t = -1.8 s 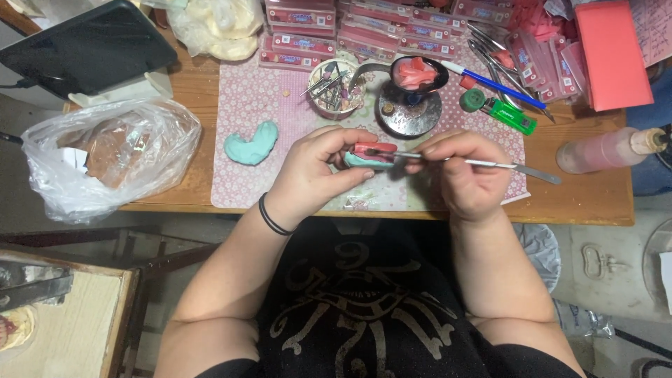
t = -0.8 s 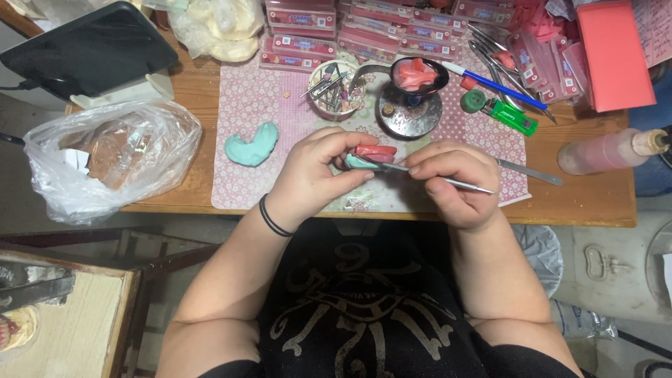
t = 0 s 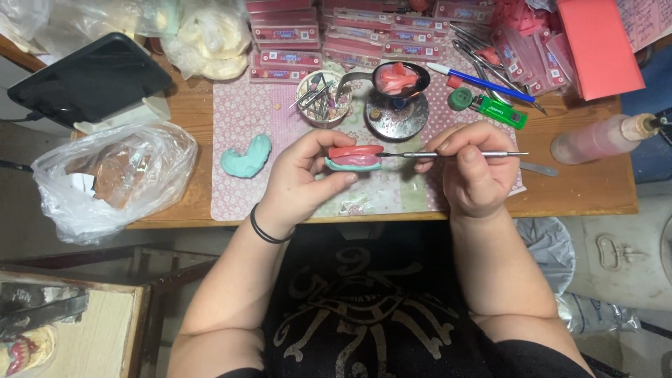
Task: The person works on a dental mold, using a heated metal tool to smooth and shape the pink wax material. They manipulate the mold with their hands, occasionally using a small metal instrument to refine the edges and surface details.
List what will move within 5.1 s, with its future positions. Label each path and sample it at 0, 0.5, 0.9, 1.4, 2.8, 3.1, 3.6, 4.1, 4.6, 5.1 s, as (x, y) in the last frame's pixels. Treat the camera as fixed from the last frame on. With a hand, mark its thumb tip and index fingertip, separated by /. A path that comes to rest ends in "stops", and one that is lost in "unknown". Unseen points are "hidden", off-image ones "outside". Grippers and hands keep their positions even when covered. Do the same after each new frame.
teal dental mold with pink wax rim: (354, 159) (353, 160) (367, 164) (351, 146) stops
double-ended metal wax spatula: (452, 154) (438, 145) (420, 160) (427, 147) (422, 149) (431, 146) (473, 97) (453, 118) (436, 138) (462, 122)
left hand: (357, 180)/(350, 141) (350, 178)/(343, 142) (359, 182)/(346, 116) (360, 180)/(343, 106) (358, 156)/(366, 121) (359, 155)/(364, 121) (359, 153)/(354, 112) (360, 155)/(358, 115) (359, 157)/(363, 121) (358, 155)/(358, 116)
right hand: (466, 150)/(443, 154) (429, 184)/(420, 152) (375, 182)/(396, 178) (403, 173)/(404, 151) (416, 148)/(408, 145) (426, 143)/(419, 141) (483, 86)/(469, 90) (464, 107)/(450, 112) (433, 130)/(426, 132) (466, 113)/(455, 112)

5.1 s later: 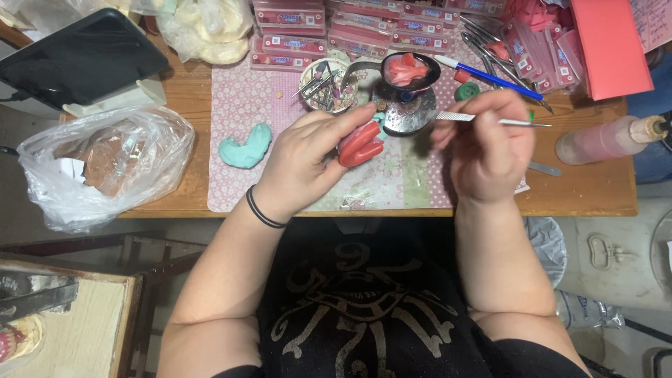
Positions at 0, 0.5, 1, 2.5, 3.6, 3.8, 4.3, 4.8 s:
teal dental mold with pink wax rim: (362, 142) (361, 140) (363, 144) (363, 133) (355, 128) (355, 130) (356, 137) (355, 140)
double-ended metal wax spatula: (476, 120) (484, 97) (449, 135) (490, 107) (485, 103) (482, 103) (420, 162) (473, 142)
left hand: (366, 151)/(369, 110) (364, 153)/(367, 108) (366, 154)/(368, 109) (356, 161)/(359, 98) (355, 162)/(344, 94) (360, 167)/(348, 86) (357, 167)/(362, 101) (353, 163)/(359, 98)
right hand: (481, 110)/(469, 109) (498, 89)/(481, 90) (456, 126)/(444, 129) (503, 100)/(481, 98) (495, 92)/(476, 95) (494, 91)/(477, 93) (417, 168)/(407, 157) (469, 142)/(458, 128)

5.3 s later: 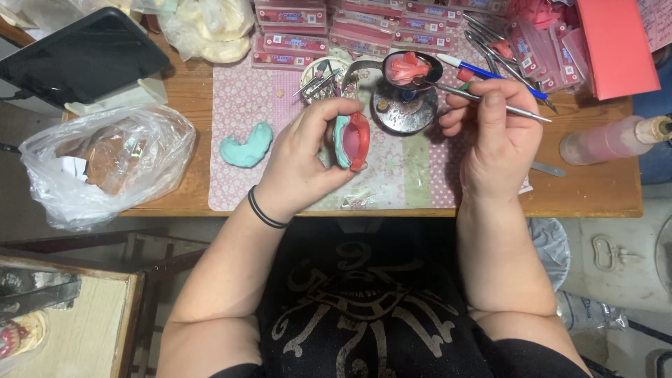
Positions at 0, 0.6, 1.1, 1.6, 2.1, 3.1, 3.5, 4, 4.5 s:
double-ended metal wax spatula: (481, 101) (414, 158) (483, 103) (480, 98) (431, 147) (477, 100) (427, 152) (430, 162) (479, 100)
left hand: (358, 163)/(355, 108) (356, 151)/(361, 109) (360, 162)/(348, 95) (360, 160)/(352, 95) (353, 151)/(365, 106) (351, 140)/(359, 99) (346, 131)/(367, 102) (347, 127)/(369, 101) (333, 139)/(361, 104)
right hand: (494, 89)/(478, 90) (406, 162)/(399, 154) (499, 98)/(478, 94) (499, 89)/(478, 89) (428, 149)/(421, 140) (491, 90)/(475, 89) (422, 155)/(414, 144) (419, 163)/(413, 149) (492, 89)/(477, 90)

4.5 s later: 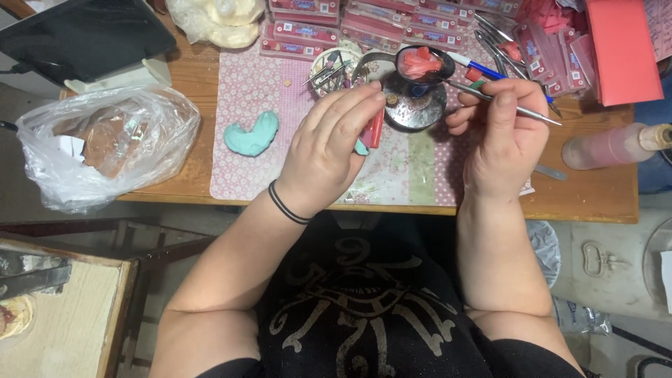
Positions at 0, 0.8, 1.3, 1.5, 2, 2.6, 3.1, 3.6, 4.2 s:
teal dental mold with pink wax rim: (371, 130) (367, 137) (369, 128) (370, 127) (369, 127) (370, 127) (353, 114) (385, 163) (360, 169)
double-ended metal wax spatula: (494, 101) (433, 163) (477, 146) (497, 112) (433, 163) (440, 157) (504, 117) (485, 102) (487, 161)
left hand: (344, 133)/(378, 99) (347, 119)/(380, 98) (339, 128)/(376, 96) (341, 132)/(375, 96) (350, 131)/(374, 93) (348, 136)/(375, 92) (358, 139)/(335, 58) (371, 194)/(393, 132) (334, 196)/(356, 136)
right hand: (508, 90)/(492, 91) (425, 171)/(417, 160) (474, 144)/(460, 133) (505, 102)/(494, 103) (437, 167)/(425, 157) (436, 162)/(425, 152) (524, 113)/(515, 109) (514, 76)/(495, 87) (522, 139)/(502, 150)

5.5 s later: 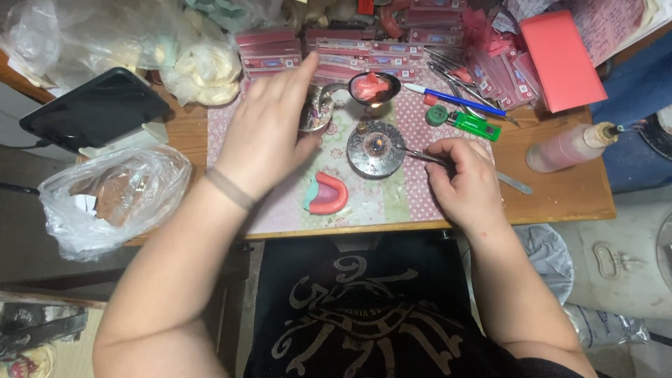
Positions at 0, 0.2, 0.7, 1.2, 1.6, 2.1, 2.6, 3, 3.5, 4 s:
flat metal scalpel: (512, 183) (512, 183) (512, 183) (475, 162) (486, 169) (361, 194) (352, 194) (353, 194) (355, 192) (356, 189)
left hand: (322, 145)/(314, 57) (353, 201)/(310, 119) (331, 212)/(319, 147) (328, 208)/(314, 154) (333, 213)/(313, 200) (333, 201)/(319, 202) (328, 199)/(316, 204) stops
right hand: (432, 166)/(433, 153) (431, 166)/(435, 149) (448, 161)/(456, 150) (503, 177)/(496, 164) (501, 186)/(500, 175) (375, 211)/(367, 197) (361, 207)/(356, 199) (361, 204)/(359, 202) (368, 204)/(365, 206) (367, 201)/(363, 202)

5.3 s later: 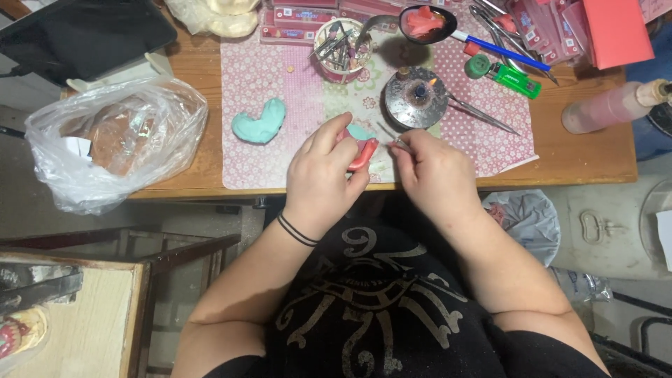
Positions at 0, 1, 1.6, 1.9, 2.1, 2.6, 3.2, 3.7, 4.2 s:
teal dental mold with pink wax rim: (360, 147) (360, 148) (375, 170) (377, 174) (377, 176) (379, 180) (376, 178) (373, 174) (374, 170)
flat metal scalpel: (394, 136) (534, 7) (430, 159) (419, 159) (417, 161) (419, 160) (404, 151) (411, 143) (397, 142)
left hand: (361, 162)/(354, 157) (365, 162)/(352, 119) (387, 198)/(354, 120) (388, 199)/(364, 127) (387, 198)/(371, 133) (386, 196)/(379, 141) (384, 188)/(376, 145) (385, 191)/(360, 144) (386, 190)/(366, 140)
right hand: (397, 149)/(400, 143) (500, 23)/(500, 33) (394, 183)/(388, 160) (396, 192)/(389, 175) (396, 195)/(390, 180) (402, 188)/(393, 178) (392, 170)/(383, 168) (401, 161)/(388, 151) (393, 155)/(381, 156)

